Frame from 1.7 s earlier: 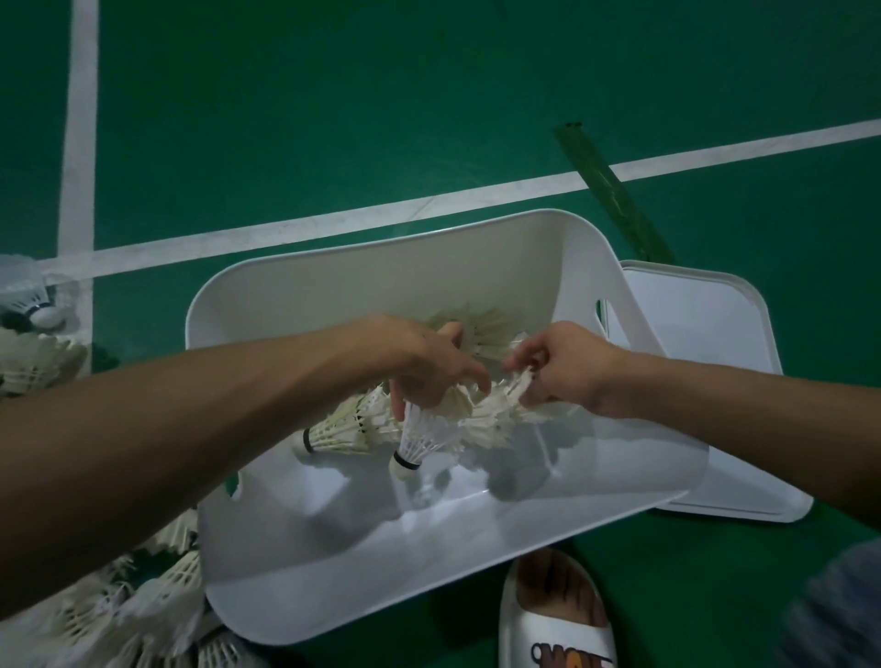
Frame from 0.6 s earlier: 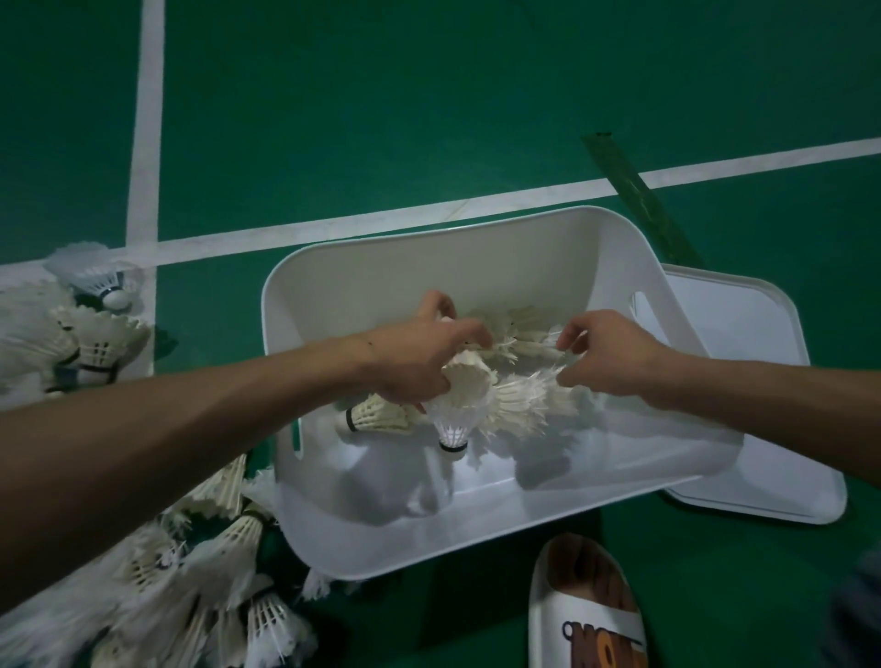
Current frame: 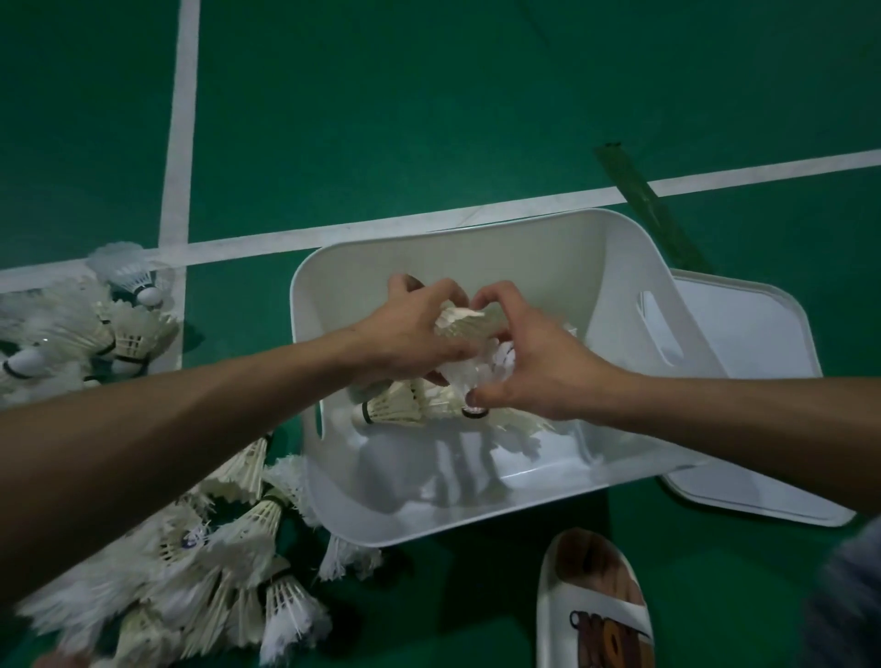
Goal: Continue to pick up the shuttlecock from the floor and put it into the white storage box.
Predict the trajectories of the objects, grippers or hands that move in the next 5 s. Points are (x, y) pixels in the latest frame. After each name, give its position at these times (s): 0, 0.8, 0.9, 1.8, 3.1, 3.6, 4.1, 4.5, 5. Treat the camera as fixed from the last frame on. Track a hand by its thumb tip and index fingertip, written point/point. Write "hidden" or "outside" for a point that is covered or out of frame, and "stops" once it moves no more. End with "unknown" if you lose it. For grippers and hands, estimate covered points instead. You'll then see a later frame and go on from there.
white plastic shuttlecock: (482, 377) (426, 474) (416, 479) (408, 477) (399, 478) stops
cream feather shuttlecock: (464, 325) (416, 287) (412, 292) (419, 336) (471, 461) (454, 474) (435, 470) stops
left hand: (476, 340)/(470, 302) (429, 344)/(441, 255) (429, 344)/(447, 255) (424, 372)/(432, 295) (425, 416)/(434, 381) (414, 429)/(427, 387) (410, 426)/(427, 380) (409, 369)/(415, 333) (167, 473)/(188, 412)
right hand: (463, 399)/(468, 304) (426, 479)/(413, 429) (415, 484)/(407, 438) (422, 452)/(438, 423) (481, 487)/(453, 428) (469, 484)/(456, 435) (450, 484)/(440, 431) (433, 379)/(431, 333) (135, 390)/(133, 327)

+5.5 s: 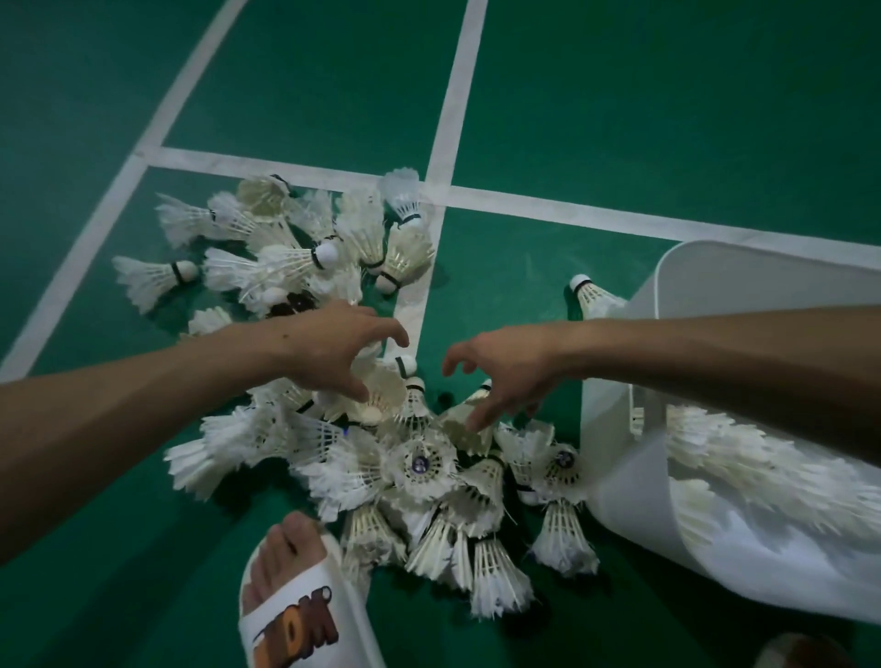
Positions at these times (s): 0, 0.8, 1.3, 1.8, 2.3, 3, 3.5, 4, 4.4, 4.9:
cream feather shuttlecock: (469, 421) (474, 416) (474, 321) (527, 276) (746, 201) outside (834, 542) (783, 523) (765, 530) (796, 518)
cream feather shuttlecock: (377, 390) (377, 390) (426, 312) (484, 223) (832, 19) outside (864, 396) (842, 390) (839, 388) (834, 386)
white feather shuttlecock: hidden hidden (388, 354) (447, 294) (618, 213) (781, 410) (708, 449) (700, 451) stops
left hand: (380, 395)/(413, 335) (402, 336)/(422, 319) (412, 300)/(427, 300) (455, 288)/(457, 236) (645, 197)/(625, 95) (810, 408)/(815, 334) (751, 450)/(767, 392) (745, 448)/(757, 389) (739, 449)/(753, 389) (736, 445)/(751, 387)
right hand: (464, 427)/(439, 367) (441, 405)/(442, 369) (443, 346)/(461, 320) (483, 293)/(504, 271) (688, 208)/(732, 175) outside (840, 568)/(794, 490) (763, 530)/(757, 485) (759, 547)/(743, 502) (815, 525)/(793, 500)

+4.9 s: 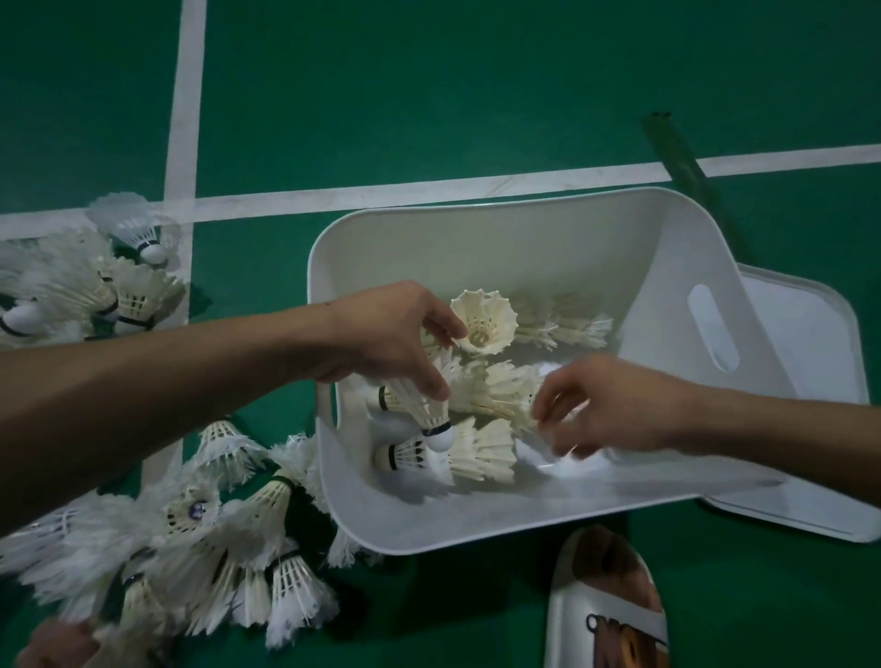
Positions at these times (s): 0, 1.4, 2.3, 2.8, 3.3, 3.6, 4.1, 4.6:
cream feather shuttlecock: (482, 321) (513, 318) (587, 401) (555, 432) (521, 445) (509, 456) stops
white feather shuttlecock: (428, 409) (465, 412) (464, 419) (465, 411) (458, 413) (489, 407) (555, 409) (595, 432)
left hand: (452, 395)/(472, 332) (477, 391)/(504, 329) (481, 397)/(498, 364) (473, 396)/(486, 362) (470, 394)/(480, 364) (471, 400)/(489, 367) (529, 406)/(545, 364) (481, 454)/(501, 418)
right hand: (544, 439)/(531, 421) (575, 354)/(587, 312) (585, 422)/(569, 375) (540, 439)/(564, 407) (526, 445)/(528, 418) (529, 450)/(536, 420) (549, 431)/(534, 354) (586, 448)/(570, 391)

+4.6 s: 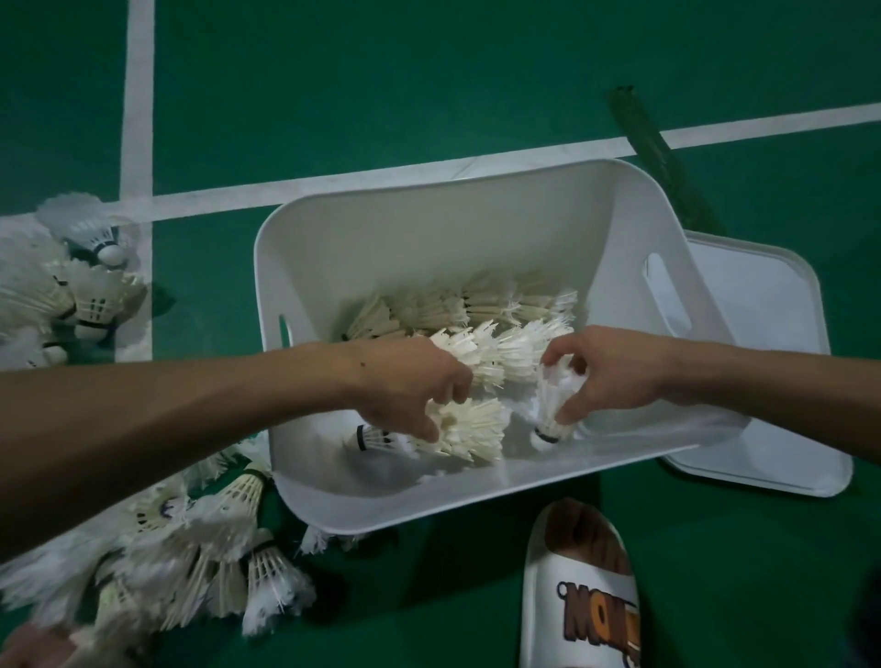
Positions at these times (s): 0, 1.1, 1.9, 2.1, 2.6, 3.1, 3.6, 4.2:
white feather shuttlecock: (555, 404) (502, 420) (512, 420) stops
cream feather shuttlecock: (103, 299) (103, 299) (103, 299) (103, 299) (103, 299) (103, 299) (94, 298) (108, 319)
left hand: (447, 433)/(467, 398) (433, 442)/(469, 401) (423, 429)/(451, 402) (440, 383)/(465, 352) (165, 296)/(163, 242) outside (4, 368)/(13, 304) (16, 369)/(31, 313)
right hand: (550, 421)/(535, 367) (513, 433)/(515, 425) (531, 417)/(544, 415) (514, 379)/(520, 356) (204, 247)/(210, 200) (113, 347)/(115, 320) (62, 313)/(27, 261) (109, 295)/(8, 254)

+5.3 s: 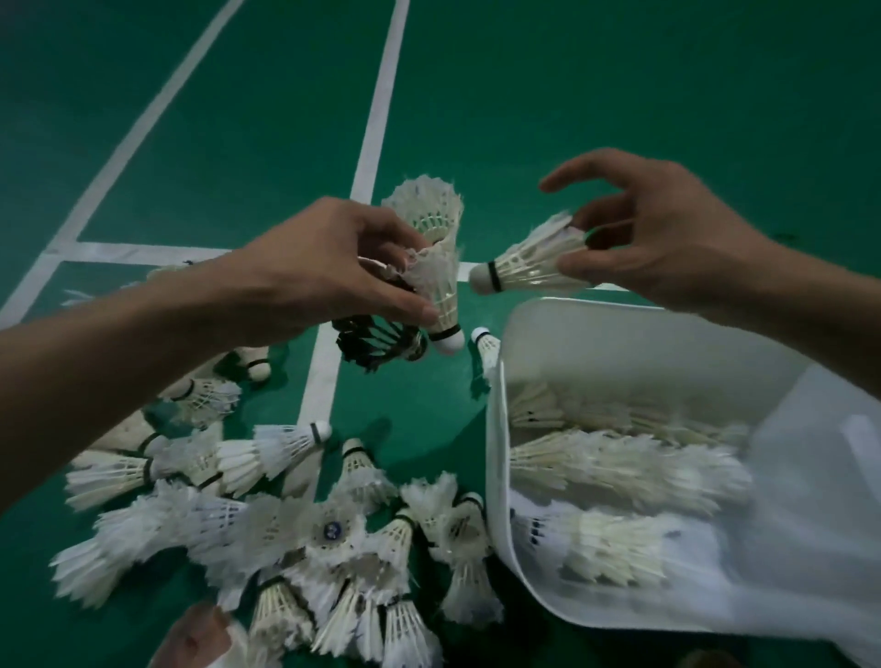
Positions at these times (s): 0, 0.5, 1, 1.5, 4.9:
cream feather shuttlecock: (534, 260) (747, 412) (755, 520) (688, 551) (681, 552)
white feather shuttlecock: (424, 212) (704, 342) (685, 400) (672, 398) (729, 546)
white feather shuttlecock: (436, 293) (685, 424) (666, 462) (651, 457) (653, 500)
black feather shuttlecock: (377, 337) (610, 443) (605, 466) (594, 464) (585, 484)
left hand: (437, 322)/(437, 260) (720, 469)/(696, 381) (677, 491)/(683, 425) (659, 487)/(667, 423) (623, 476)/(699, 478)
right hand: (555, 269)/(535, 196) (788, 415)/(762, 391) (798, 537)/(759, 488) (721, 568)/(697, 520) (740, 576)/(719, 503)

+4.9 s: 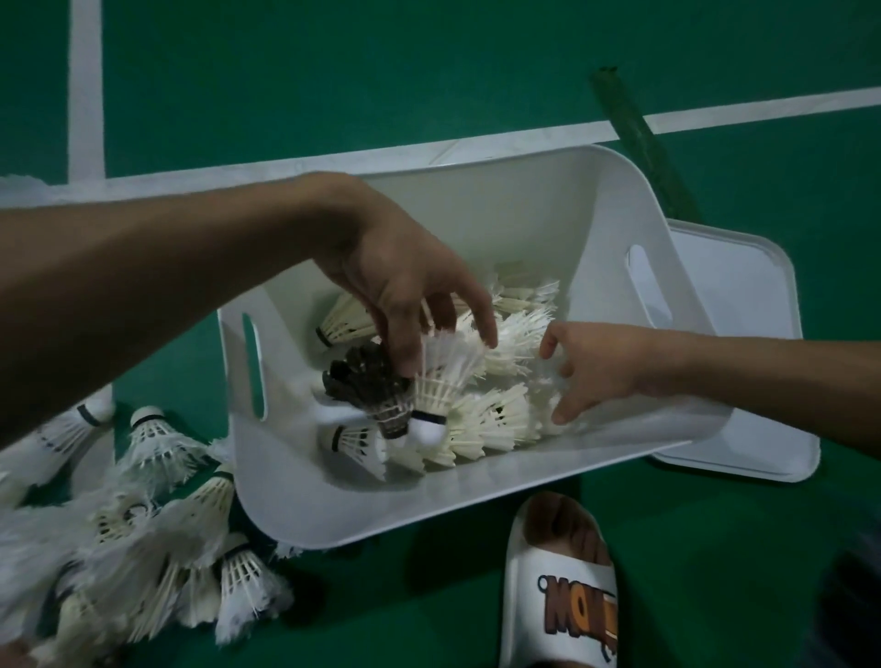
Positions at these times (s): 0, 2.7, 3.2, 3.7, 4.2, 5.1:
white feather shuttlecock: (548, 399) (531, 409) (531, 409) (531, 409) (531, 409) hidden
white feather shuttlecock: (439, 384) (563, 396) (560, 401) (556, 399) (556, 399) hidden
black feather shuttlecock: (376, 387) (383, 376) (394, 360) (420, 361) (430, 386) (350, 410)
left hand: (397, 370)/(489, 348) (461, 391)/(476, 353) (389, 338)/(458, 323) (417, 337)/(467, 317) (427, 356)/(469, 325) (218, 257)/(231, 237)
right hand: (551, 425)/(539, 362) (569, 413)/(555, 365) (566, 414)/(557, 368) (567, 414)/(551, 355) (437, 388)/(421, 317) (358, 446)/(352, 362)

